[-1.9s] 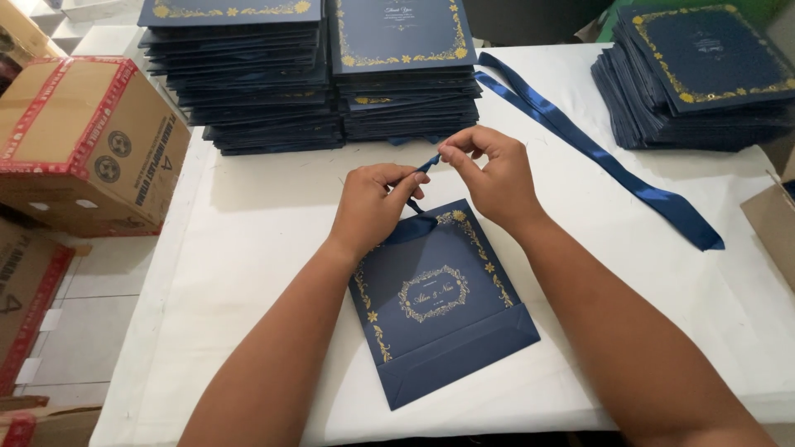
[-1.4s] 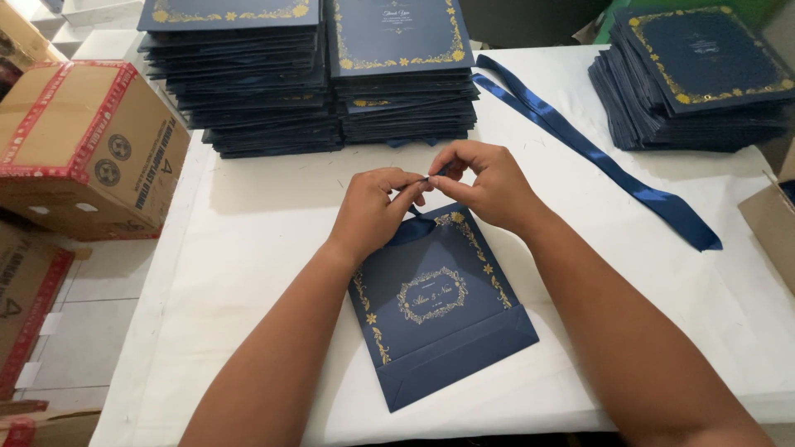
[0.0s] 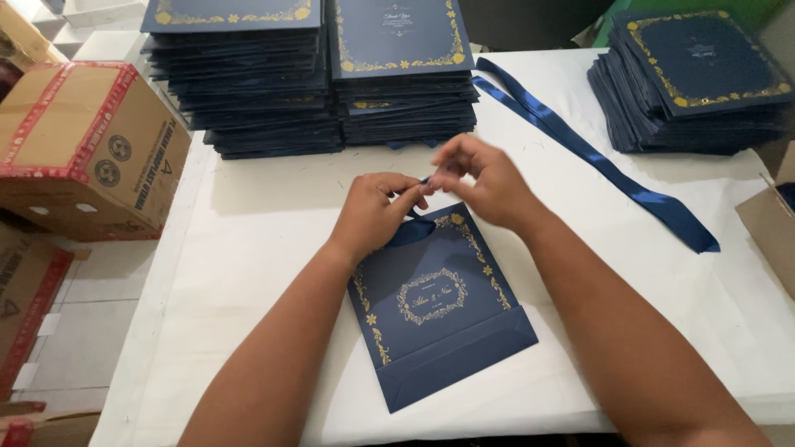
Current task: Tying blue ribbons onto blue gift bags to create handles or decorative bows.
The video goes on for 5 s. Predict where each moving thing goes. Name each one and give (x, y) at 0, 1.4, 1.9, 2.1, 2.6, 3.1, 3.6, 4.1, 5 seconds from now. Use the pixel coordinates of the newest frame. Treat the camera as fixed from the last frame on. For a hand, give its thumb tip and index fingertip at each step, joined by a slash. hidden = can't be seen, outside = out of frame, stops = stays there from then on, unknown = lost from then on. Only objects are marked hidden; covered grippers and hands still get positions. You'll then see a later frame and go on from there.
navy gift bag with gold floral border: (436, 304) (523, 387) (534, 366) (535, 350) (570, 222) outside (384, 18) (393, 18) (393, 18)
blue satin ribbon: (415, 214) outside outside (560, 378) (487, 160) (424, 51) outside stops
small bunch of navy gift bags with ribbon handles: (232, 15) (232, 15) (232, 15) (232, 15) (232, 15) (232, 15) (232, 15) outside outside
left hand: (426, 187)/(432, 194) outside outside (484, 373)/(464, 333) (442, 213)/(433, 187) (456, 223)/(456, 210) (456, 233)/(458, 225) (461, 235)/(462, 230) (412, 187)/(415, 202)
right hand: (430, 178)/(435, 166) (589, 418)/(541, 344) outside/(541, 363) (637, 385)/(651, 314) (614, 277)/(621, 225) (459, 19)/outside (359, 18)/outside (352, 50)/(372, 22) (356, 4)/outside

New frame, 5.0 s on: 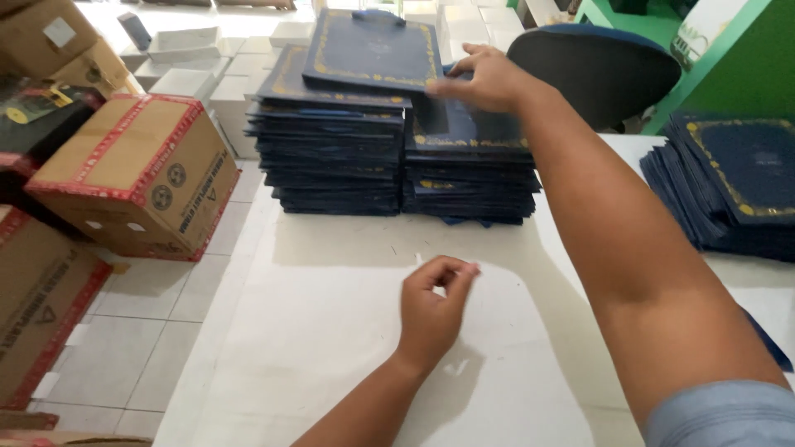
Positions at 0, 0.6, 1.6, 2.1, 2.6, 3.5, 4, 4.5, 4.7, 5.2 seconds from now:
small bunch of navy gift bags with ribbon handles: (375, 52) (326, 62) (321, 59) (320, 60) (322, 61) (347, 78) (392, 99) stops
navy gift bag with gold floral border: (753, 169) (753, 169) (753, 169) (753, 169) (753, 169) (753, 169) (753, 170) (553, 341) (530, 410) (537, 403)
left hand: (474, 266)/(475, 280) (256, 64)/(253, 115) (256, 87)/(252, 68) (257, 75)/(251, 90) (262, 71)/(258, 92) (304, 144)/(297, 84) (449, 277)/(454, 219) (443, 315)/(440, 263) (509, 388)/(531, 331) (514, 415)/(531, 345)
right hand: (433, 91)/(450, 73) (351, 76)/(375, 45) (403, 4)/(425, 23) (357, 53)/(404, 42) (368, 44)/(398, 45) (441, 140)/(453, 56) (728, 241)/(766, 184) (687, 380)/(702, 377) (598, 354)/(587, 342) (651, 304)/(640, 307)

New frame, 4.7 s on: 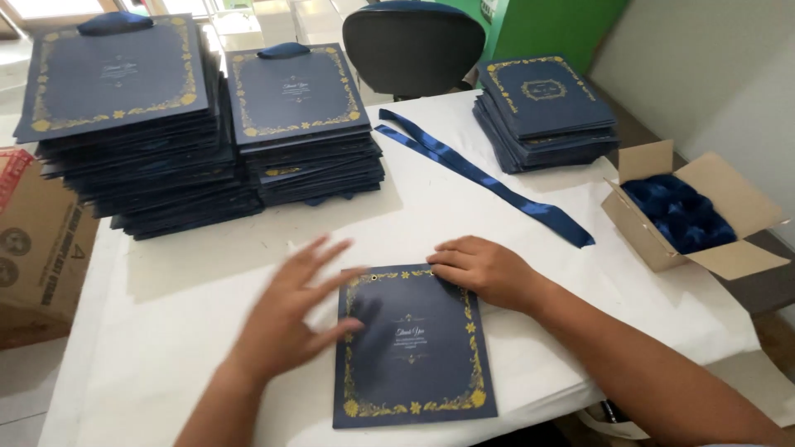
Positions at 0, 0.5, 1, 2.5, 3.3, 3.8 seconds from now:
navy gift bag with gold floral border: (414, 344) (409, 333) (405, 333) (386, 332) stops
blue satin ribbon: hidden hidden (490, 185) (443, 226) (437, 219) (435, 217)
left hand: (362, 325)/(366, 271) (382, 349)/(390, 286) (350, 308)/(332, 266) (359, 299)/(355, 296) (346, 274)/(346, 267) (347, 276)/(351, 267)
right hand: (445, 275)/(434, 268) (487, 224)/(482, 229) (500, 195)/(505, 189) (338, 303)/(321, 261) (363, 271)/(362, 272) (361, 273)/(356, 270)

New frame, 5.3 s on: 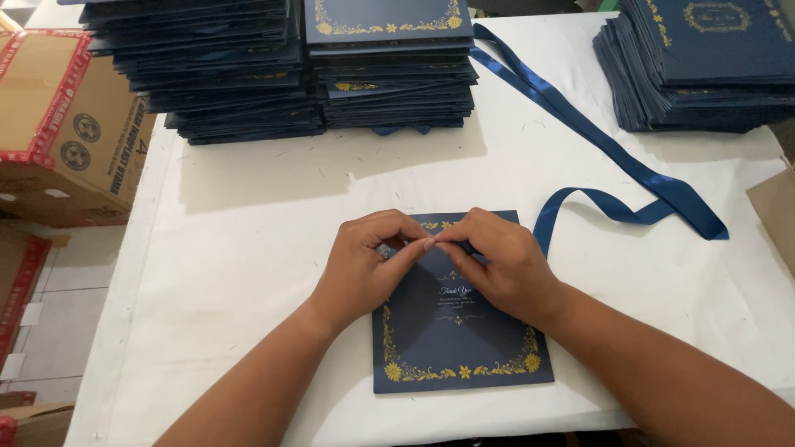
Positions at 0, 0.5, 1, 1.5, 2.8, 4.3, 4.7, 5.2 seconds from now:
navy gift bag with gold floral border: (460, 305) (459, 326) (449, 350) (448, 346) (451, 356) (496, 348) (499, 358) (499, 358)
blue satin ribbon: (562, 196) (567, 194) (558, 204) (556, 205) (547, 216) (364, 209) (437, 230) (408, 216)
left hand: (432, 242)/(434, 240) (448, 279)/(434, 214) (403, 263)/(422, 262) (433, 277)/(425, 269) (406, 241)/(404, 228) (254, 133)/(251, 124) (419, 222)/(402, 223) (431, 244)/(423, 238)
right hand: (443, 242)/(435, 232) (465, 228)/(464, 225) (448, 256)/(450, 257) (443, 260)/(452, 261) (439, 273)/(437, 245) (467, 284)/(445, 216) (411, 247)/(440, 141) (411, 225)/(399, 188)

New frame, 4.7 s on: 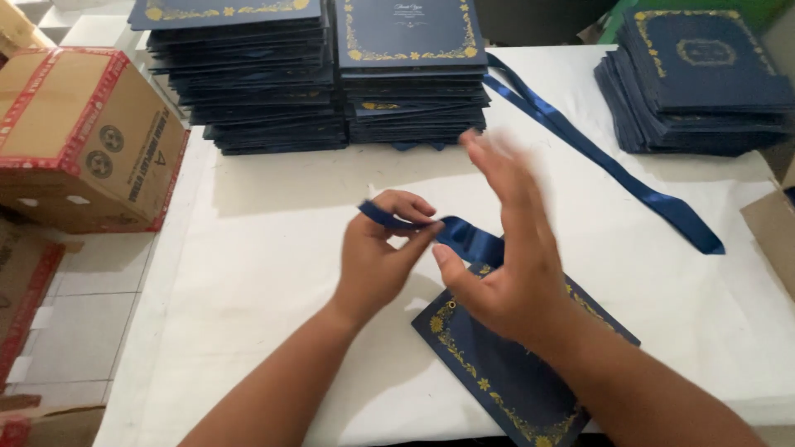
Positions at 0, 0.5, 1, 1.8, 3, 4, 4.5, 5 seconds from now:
blue satin ribbon: (457, 233) (431, 220) (445, 224) (445, 232) (461, 234) (630, 254) (557, 289) (553, 291)
left hand: (441, 226)/(426, 227) (451, 246)/(443, 241) (430, 217)/(425, 225) (421, 218)/(422, 212) (418, 236)/(424, 232) (456, 309)/(433, 306) (453, 296)/(464, 294) (452, 295)/(466, 291)
right hand: (440, 243)/(470, 151) (435, 228)/(424, 195) (426, 232)/(425, 201) (439, 217)/(437, 220) (428, 226)/(425, 231) outside (476, 309)/(480, 313) (475, 306)/(482, 312)

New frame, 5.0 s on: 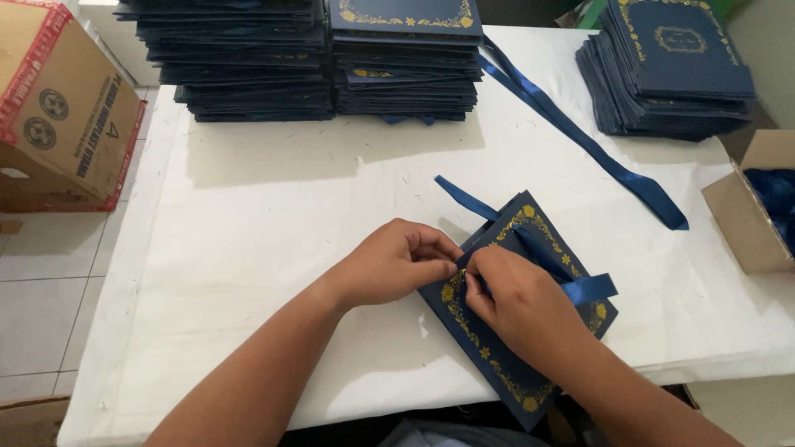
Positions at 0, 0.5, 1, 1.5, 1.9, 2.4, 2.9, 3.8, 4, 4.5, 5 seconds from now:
navy gift bag with gold floral border: (513, 317) (514, 314) (503, 327) (496, 336) (459, 346) (459, 341) (459, 339) (456, 319) stops
blue satin ribbon: (549, 263) (548, 260) (431, 271) (462, 287) (440, 278) (437, 269) (431, 260) (422, 246) stops
left hand: (451, 267)/(464, 264) (453, 267)/(465, 268) (341, 172)/(352, 160) (414, 247)/(372, 264) (389, 226)/(379, 224) (399, 208)/(364, 223) (386, 212)/(374, 212) (415, 153)/(415, 147) (425, 150)/(432, 143) (422, 151)/(429, 132) (418, 157)/(428, 136)
right hand: (472, 279)/(479, 285) (468, 281)/(477, 286) (426, 307)/(438, 263) (462, 225)/(486, 225) (460, 192)/(466, 198) (469, 190)/(490, 211) (444, 195)/(459, 202) (424, 153)/(425, 151) (428, 145)/(433, 140) (426, 142)/(423, 150) (423, 152)/(422, 160)

